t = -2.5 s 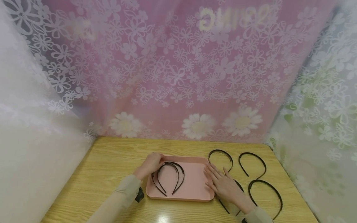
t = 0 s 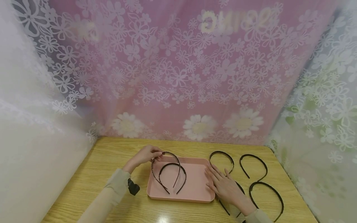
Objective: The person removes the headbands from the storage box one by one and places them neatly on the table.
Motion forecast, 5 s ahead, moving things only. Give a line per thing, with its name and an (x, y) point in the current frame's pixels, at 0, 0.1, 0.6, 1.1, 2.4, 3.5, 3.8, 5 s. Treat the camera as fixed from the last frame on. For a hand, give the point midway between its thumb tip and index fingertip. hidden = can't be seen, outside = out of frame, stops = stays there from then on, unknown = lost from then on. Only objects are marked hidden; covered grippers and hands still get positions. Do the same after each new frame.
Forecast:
black toothed headband: (166, 170) (165, 170) (155, 166) (142, 166) (115, 170) (109, 171) stops
left hand: (167, 153) (166, 153) (157, 150) (144, 150) (119, 156) (115, 156) (113, 157) (121, 147)

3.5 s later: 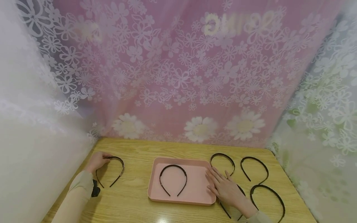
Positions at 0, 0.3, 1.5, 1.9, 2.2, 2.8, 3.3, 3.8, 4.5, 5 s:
left hand: (116, 157) (114, 158) (122, 148) (134, 148) (141, 148) (156, 151) (167, 157) (171, 163) (171, 170) (173, 168)

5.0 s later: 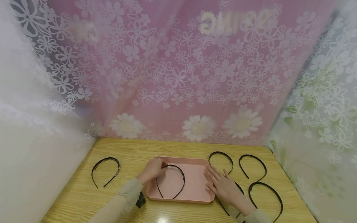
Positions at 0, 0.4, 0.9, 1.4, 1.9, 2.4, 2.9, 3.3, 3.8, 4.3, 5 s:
black toothed headband: (171, 181) (172, 180) (172, 180) (172, 176) (173, 170) (171, 168) (162, 162) (146, 159) (134, 160) (135, 168) (137, 170)
left hand: (172, 167) (174, 165) (173, 165) (172, 160) (171, 155) (168, 153) (157, 148) (143, 146) (132, 149) (134, 156) (137, 157)

